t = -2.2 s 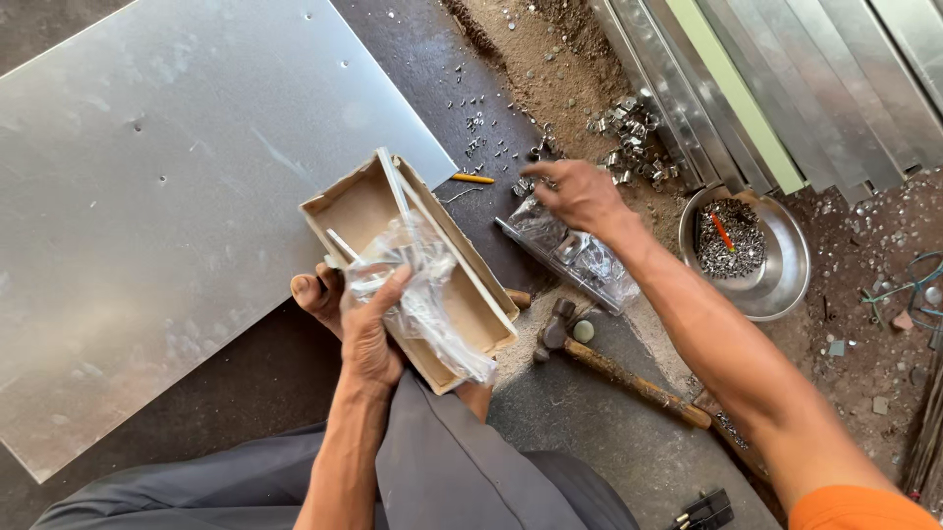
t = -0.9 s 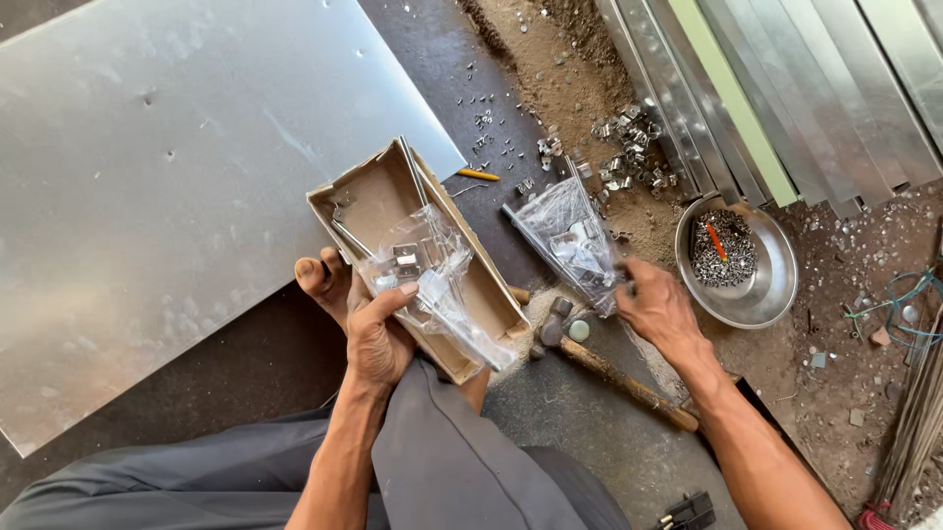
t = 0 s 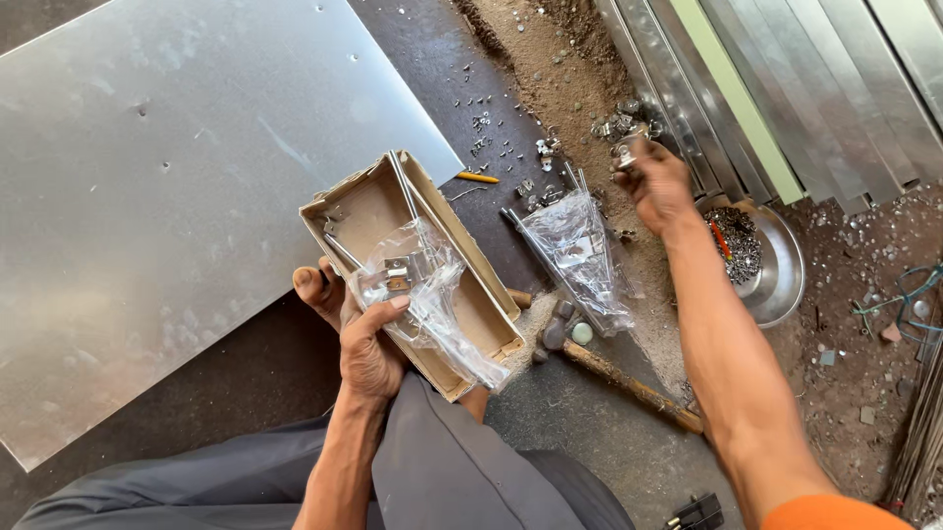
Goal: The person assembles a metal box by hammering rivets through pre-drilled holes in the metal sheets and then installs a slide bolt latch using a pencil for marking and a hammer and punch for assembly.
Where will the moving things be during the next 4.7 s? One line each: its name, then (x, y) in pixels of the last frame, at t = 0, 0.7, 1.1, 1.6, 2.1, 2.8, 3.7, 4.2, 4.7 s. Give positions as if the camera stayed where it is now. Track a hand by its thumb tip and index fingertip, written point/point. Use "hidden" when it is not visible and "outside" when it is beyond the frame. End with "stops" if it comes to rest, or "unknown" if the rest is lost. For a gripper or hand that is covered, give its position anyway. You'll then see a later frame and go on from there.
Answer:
cardboard box tray: (413, 272) (421, 277) (410, 283) (412, 283) (415, 276) (416, 281) (720, 269) (874, 368) (853, 379)
shallow cardboard box lid: (411, 274) (414, 277) (409, 282) (411, 281) (416, 277) (412, 278) (460, 268) (476, 259) (443, 280)
clear plastic packet of latch parts: (424, 303) (437, 308) (431, 311) (432, 307) (436, 303) (441, 307) (721, 320) (882, 377) (854, 403)
short yellow pencil: (477, 178) (477, 178) (477, 178) (477, 178) (486, 166) (538, 191) stops
handful of shiny latch fittings: (628, 155) (416, 277) (410, 286) (411, 282) (411, 280) (419, 278) (740, 308) (887, 372) (849, 384)
left hand: (395, 304)/(384, 253) (403, 330)/(396, 251) (409, 337)/(385, 254) (405, 333)/(389, 253) (408, 331)/(388, 251) (422, 321)/(395, 247) (649, 351)/(668, 307) (567, 313)/(574, 288) (417, 319)/(368, 295)
right hand: (634, 139)/(628, 143) (455, 229)/(455, 219) (547, 169)/(533, 161) (510, 201)/(495, 199) (497, 208)/(480, 200) (539, 210)/(574, 147) (675, 363)/(768, 254) (829, 395)/(934, 349) (606, 337)/(614, 298)

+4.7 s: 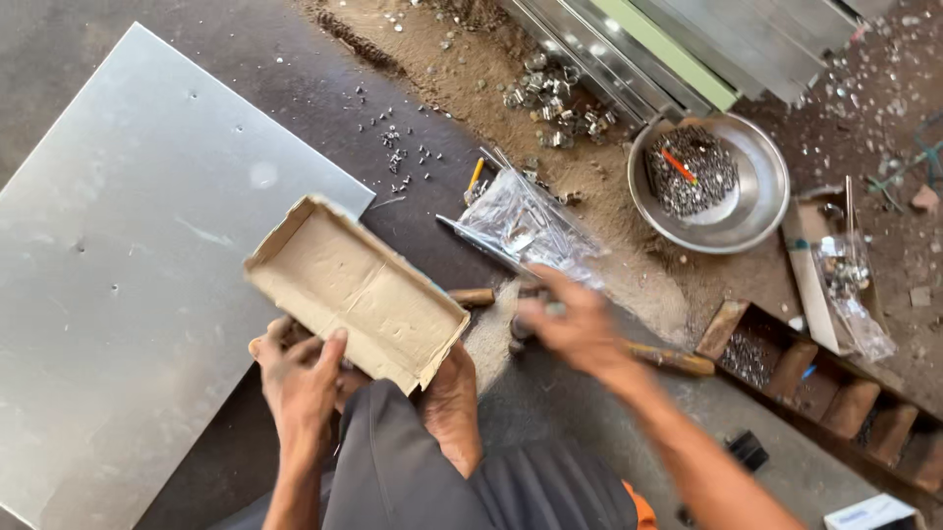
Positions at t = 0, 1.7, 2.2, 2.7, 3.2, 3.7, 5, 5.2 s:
clear plastic bag: (528, 228) (577, 223) (551, 243) (521, 267) (487, 294) (679, 258) hidden hidden
steel slide bolt latch: hidden (499, 212) (453, 209) stops
steel slide bolt latch: hidden (478, 228) (472, 225) (500, 231) stops
left hand: (337, 341)/(290, 330) (465, 256)/(463, 259) (446, 283)/(425, 224) (432, 267)/(427, 222) (473, 281)/(499, 261) (475, 288)/(455, 246) (462, 285)/(466, 262) (447, 278)/(447, 255)
right hand: (524, 311)/(531, 271) (567, 274)/(582, 250) unknown

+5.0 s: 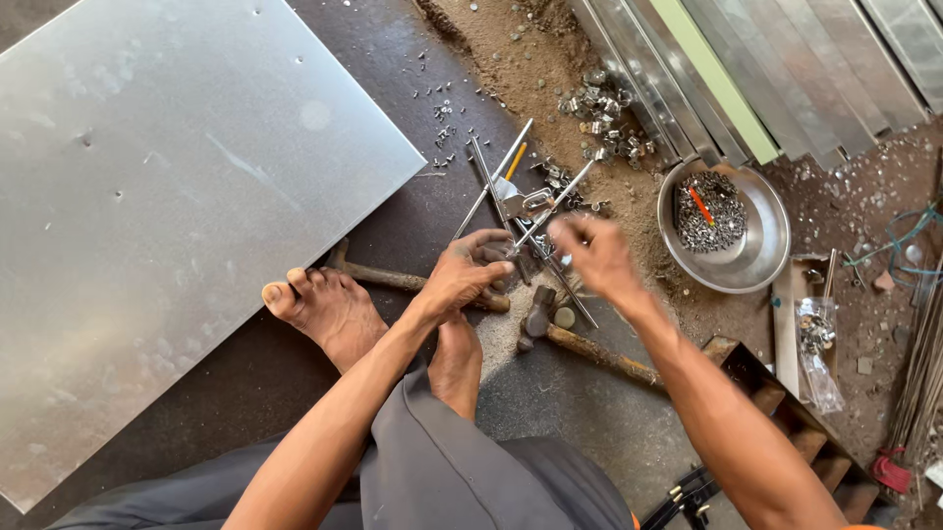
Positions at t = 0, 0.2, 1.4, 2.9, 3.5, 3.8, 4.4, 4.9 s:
steel slide bolt latch: (494, 199) (494, 199) (475, 227) (255, 347) (231, 315) (184, 259) (174, 294) (198, 304)
small steel latch staple: (494, 255) (479, 254) (130, 331) (122, 266) (80, 324) (180, 324) hidden hidden
small winged bolt guide bracket: (510, 252) (500, 245) (166, 306) (151, 252) (192, 234) (185, 173) (146, 241) (137, 253)
left hand: (508, 269)/(511, 246) (491, 259)/(492, 236) (139, 336)/(85, 302) (115, 272)/(117, 259) (105, 320)/(78, 290) (177, 327)/(152, 308) (159, 372)/(131, 356) (195, 341)/(179, 326)
right hand: (562, 238)/(561, 241) (595, 216)/(597, 198) (486, 216)/(510, 214) (256, 312)/(273, 324) (245, 301)/(249, 314) (198, 267)/(186, 269) (215, 280)/(214, 271) (240, 286)/(195, 289)

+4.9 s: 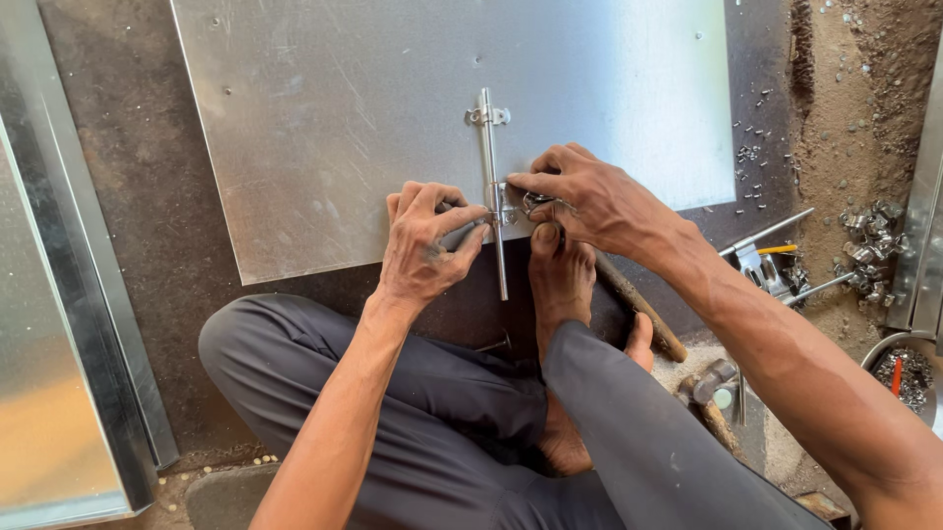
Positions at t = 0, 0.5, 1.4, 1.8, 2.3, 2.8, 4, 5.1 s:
short yellow pencil: (776, 250) (776, 250) (794, 243) (803, 232) (816, 217) (513, 223) (472, 217) (482, 94)
small winged bolt guide bracket: (488, 116) (487, 119) (496, 115) (500, 107) (475, 105) (468, 103) (459, 102) (460, 107)
left hand: (482, 232)/(483, 211) (494, 127)/(470, 112) (508, 217)/(475, 93) (501, 216)/(479, 82) (497, 208)/(461, 75) (485, 203)/(461, 77) (481, 194)/(455, 76) (479, 200)/(460, 83)
right hand: (547, 208)/(509, 183) (559, 203)/(508, 183) (806, 255)/(806, 238) (806, 257)/(811, 233) (814, 228)/(827, 232) (513, 229)/(508, 206) (473, 228)/(467, 206) (479, 96)/(481, 90)

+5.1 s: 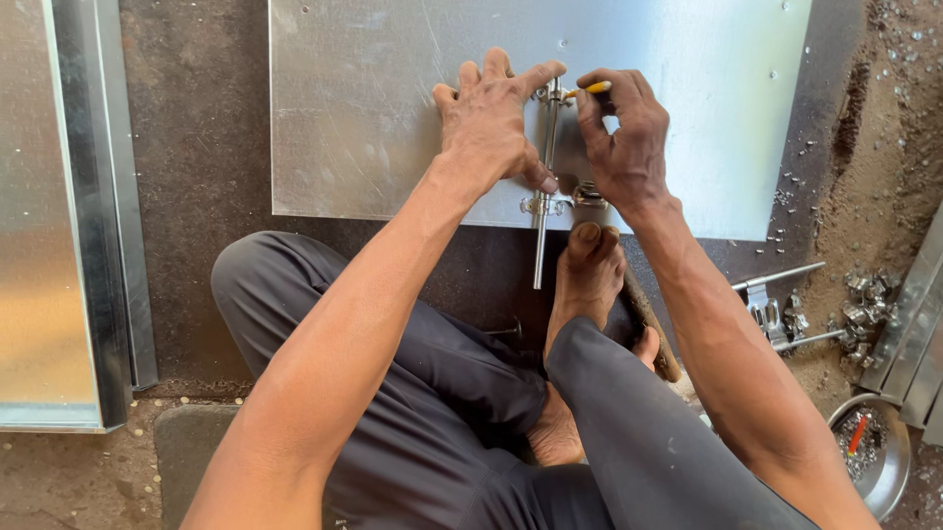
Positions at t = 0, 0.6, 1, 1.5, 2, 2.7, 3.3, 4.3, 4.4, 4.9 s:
short yellow pencil: (588, 90) (559, 90) (675, 113) (624, 206) (635, 197) (607, 213) (610, 192) (718, 261) stops
steel slide bolt latch: (547, 183) (547, 183) (543, 182) (547, 185) (536, 178) (539, 186) (539, 186) (522, 252) (519, 274) (519, 274)
large rectangular metal panel: (538, 66) (538, 66) (538, 66) (538, 66) (538, 66) (538, 66) (538, 66) (538, 66) (538, 66) (583, 29)
small steel latch staple: hidden hidden hidden hidden (588, 182) (589, 192) (587, 196) (719, 253) (724, 254) hidden
small winged bolt guide bracket: (554, 96) (548, 95) (554, 94) (563, 88) (550, 89) (550, 89) (550, 89) (545, 251) (562, 251) (562, 251)
left hand: (545, 197)/(561, 71) (546, 195)/(561, 74) (547, 197)/(557, 73) (551, 187)/(560, 58) (499, 137)/(510, 145) (578, 215)/(580, 184) (576, 213)/(580, 185) (486, 289)/(524, 258) (504, 289)/(523, 257) (427, 149)/(436, 168)
right hand: (583, 90)/(584, 84) (555, 97)/(556, 79) (648, 123)/(645, 129) (639, 184)/(617, 192) (615, 207)/(616, 187) (600, 225)/(608, 202) (602, 201)/(608, 180) (717, 265)/(724, 258) (719, 261)/(731, 256) (781, 212)/(764, 226)

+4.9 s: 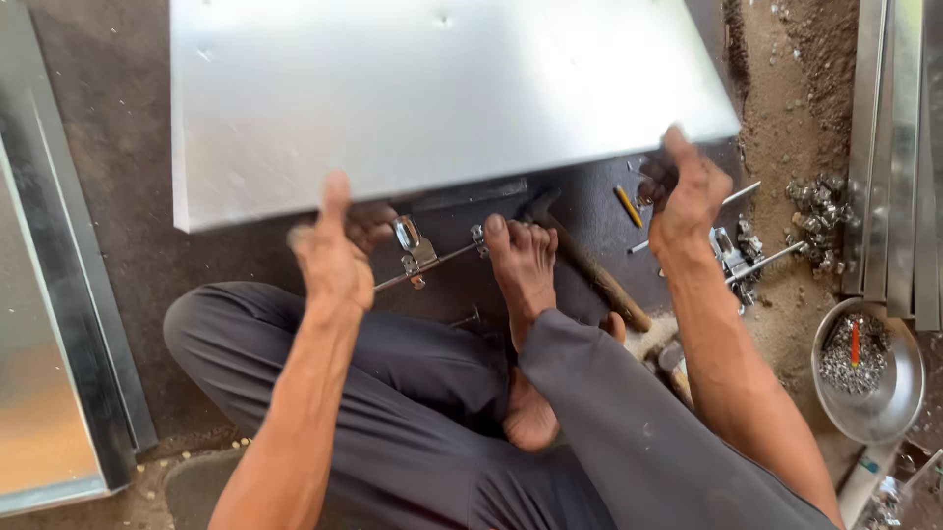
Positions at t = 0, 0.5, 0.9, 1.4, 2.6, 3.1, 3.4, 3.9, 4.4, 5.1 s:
large rectangular metal panel: (442, 59) (453, 95) (444, 97) stops
wooden-handled ball-peen hammer: (589, 268) (589, 268) (589, 268) (628, 303) (701, 273) (587, 246) (629, 241) (628, 265) (636, 242) (627, 227)
flat-headed steel punch: (466, 319) (462, 276) (460, 239) (456, 190) (478, 192) (464, 173) (502, 181) (505, 186) (526, 156) (530, 158)
left hand: (336, 194)/(356, 208) (391, 246)/(402, 249) (457, 324)/(446, 315) (458, 196)/(458, 178) (474, 199)/(481, 182) (478, 192)/(484, 179) (496, 188)/(504, 172) (504, 190)/(506, 176) (526, 168)/(530, 149) (522, 170)/(533, 153)
right hand: (670, 149)/(665, 166) (656, 189)/(653, 186) (627, 255)/(641, 248) (652, 345)/(657, 336) (675, 318)/(660, 316) (618, 308)/(621, 301) (650, 311)/(652, 309) (637, 313)/(635, 314) (651, 304)/(653, 314) (648, 294)/(652, 303)

